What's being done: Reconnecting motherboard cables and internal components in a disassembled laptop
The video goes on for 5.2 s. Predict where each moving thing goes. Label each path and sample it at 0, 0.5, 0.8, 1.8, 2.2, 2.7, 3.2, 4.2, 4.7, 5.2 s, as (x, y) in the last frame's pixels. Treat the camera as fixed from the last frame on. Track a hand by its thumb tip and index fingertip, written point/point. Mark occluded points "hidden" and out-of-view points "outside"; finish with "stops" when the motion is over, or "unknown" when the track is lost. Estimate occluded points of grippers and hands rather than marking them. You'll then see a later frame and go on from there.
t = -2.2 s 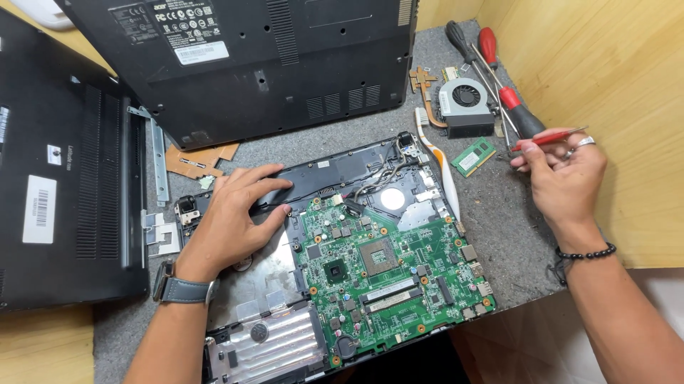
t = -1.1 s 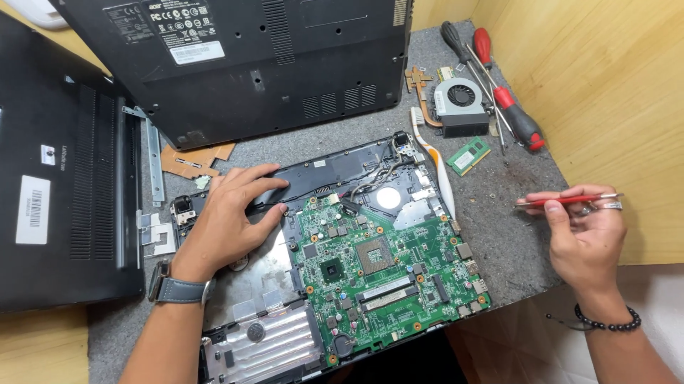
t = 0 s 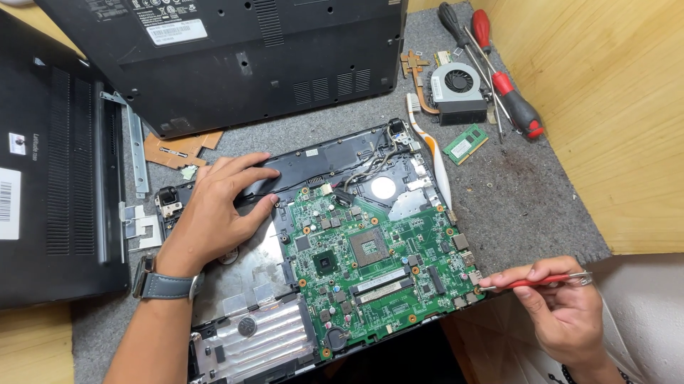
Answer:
small red precision screwdriver: (537, 282) (535, 291) (536, 295) (536, 288) (536, 297) (536, 313) (526, 322) (531, 133) (535, 128) (569, 204)
left hand: (273, 198)/(280, 177) (273, 199)/(280, 177) (273, 198)/(280, 177) (272, 199)/(279, 178) (272, 199)/(279, 177) (273, 199)/(279, 177) (273, 199)/(280, 178) (272, 197)/(278, 167) (269, 200)/(268, 181) (270, 192)/(264, 171)
right hand: (520, 287)/(535, 282) (518, 297)/(531, 291) (520, 300)/(532, 297) (519, 292)/(534, 289) (516, 299)/(531, 296) (508, 308)/(526, 307) (488, 306)/(505, 306) (526, 143)/(519, 119) (521, 134)/(523, 136) (521, 200)/(531, 223)

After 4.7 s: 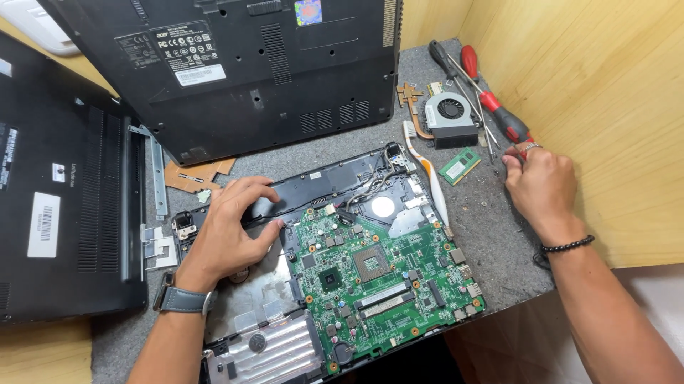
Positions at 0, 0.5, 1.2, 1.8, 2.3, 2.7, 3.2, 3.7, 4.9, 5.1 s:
small red precision screwdriver: (524, 153) (557, 222) (512, 321) (502, 316) (491, 264) (529, 260) (522, 289) (522, 283) (506, 304) (491, 300)
left hand: (277, 223)/(277, 206) (278, 215)/(273, 197) (278, 215)/(275, 199) (278, 216)/(275, 200) (278, 215)/(275, 201) (277, 215)/(275, 203) (278, 216)/(277, 203) (279, 215)/(278, 202) (450, 332)/(458, 304) (454, 326)/(445, 320)
right hand: (511, 159)/(514, 160) (513, 219)/(523, 241) (487, 313)/(479, 305) (507, 309)/(487, 308) (473, 307)/(507, 296) (516, 272)/(488, 246) (522, 294)/(521, 288) (522, 286)/(519, 278) (479, 307)/(504, 310) (493, 307)/(489, 283)

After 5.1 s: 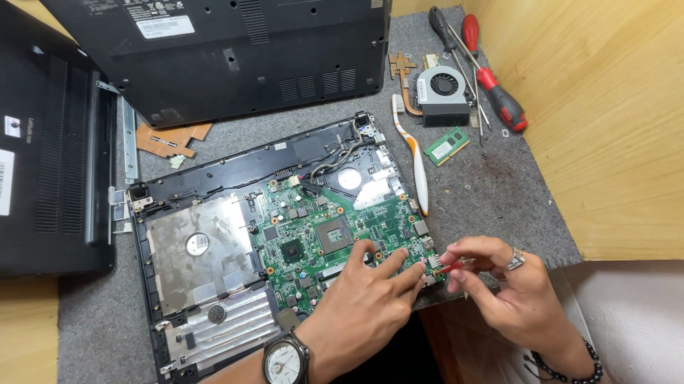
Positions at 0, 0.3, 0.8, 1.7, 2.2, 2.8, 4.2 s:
small red precision screwdriver: (453, 268) (460, 275) (458, 276) (514, 206) (483, 273) (458, 295) (533, 70)
open laptop chassis with green motherboard: (289, 240) (286, 240) (289, 238) (260, 223) (241, 205) (267, 227) (278, 249)
cooling fan with copper heatsink: (439, 92) (439, 92) (439, 92) (439, 92) (439, 92) (439, 92) (500, 37)
left hand: (416, 293)/(409, 288) (410, 297)/(404, 293) (416, 293)/(412, 287) (394, 283)/(398, 273) (371, 251)/(380, 242) (387, 279)/(385, 279) (407, 308)/(413, 278)
right hand: (455, 274)/(452, 251) (437, 282)/(467, 281) (436, 281)/(465, 280) (503, 208)/(493, 205) (435, 254)/(441, 241) (422, 264)/(416, 257) (530, 26)/(508, 41)

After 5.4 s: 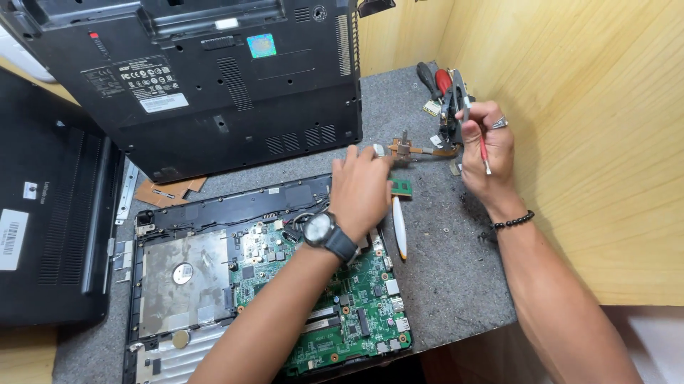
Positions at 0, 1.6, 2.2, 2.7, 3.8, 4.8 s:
small red precision screwdriver: (482, 147) hidden hidden (387, 325) (345, 369) (283, 370)
open laptop chassis with green motherboard: (267, 279) (265, 284) (266, 282) (268, 292) (270, 286) (257, 289)
cooling fan with copper heatsink: (451, 115) (328, 216) stops
green RAM stick: (400, 188) (380, 227) stops
left hand: (388, 184)/(390, 166) (304, 374)/(321, 354) (327, 334)/(329, 334) (350, 383)/(323, 347) outside/(234, 369) outside/(210, 376)
right hand: (467, 116)/(457, 116) (412, 232)/(406, 220) (355, 303)/(375, 308) (349, 337)/(333, 341) (307, 362)/(288, 359) (264, 362)/(265, 354)

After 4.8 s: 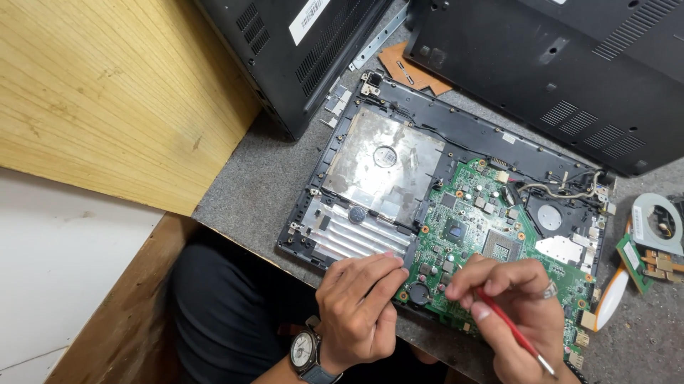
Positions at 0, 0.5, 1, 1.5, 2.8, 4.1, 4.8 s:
small red precision screwdriver: (511, 326) outside outside outside outside hidden (640, 185)
open laptop chassis with green motherboard: (457, 221) (454, 222) (447, 222) (446, 221) (442, 217) (459, 223) (461, 220)
cooling fan with copper heatsink: (663, 227) (663, 227) outside outside outside (621, 149) (652, 146)
left hand: (384, 295)/(407, 273) (418, 306)/(415, 269) (419, 303)/(411, 272) (414, 300)/(409, 270) (398, 296)/(404, 269) (386, 309)/(401, 280) (288, 105)/(285, 105)
right hand: (478, 301)/(493, 297) outside outside/(681, 188) outside (657, 215)/(672, 194) (615, 166)/(610, 167) (614, 157)/(613, 161)

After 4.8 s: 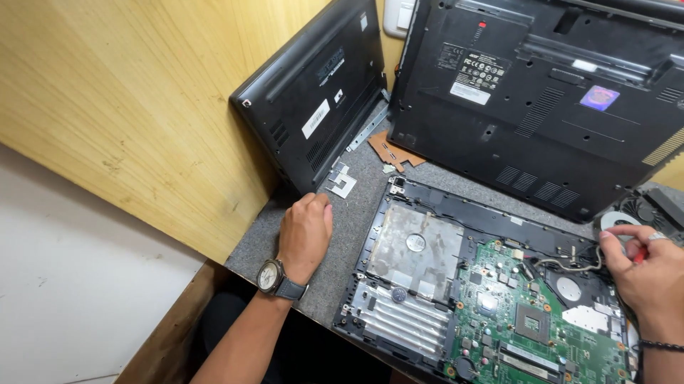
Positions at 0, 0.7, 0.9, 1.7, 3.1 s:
small red precision screwdriver: (639, 255) outside outside outside hidden
long metal bracket: (368, 126) (368, 126) (368, 126) (371, 111) (365, 218)
left hand: (330, 207)/(327, 207) (327, 213)/(325, 212) (342, 216)/(341, 214) (365, 138)/(371, 136) (379, 255)/(358, 257)
right hand: (608, 232)/(609, 235) outside outside (683, 233)/(679, 238) unknown

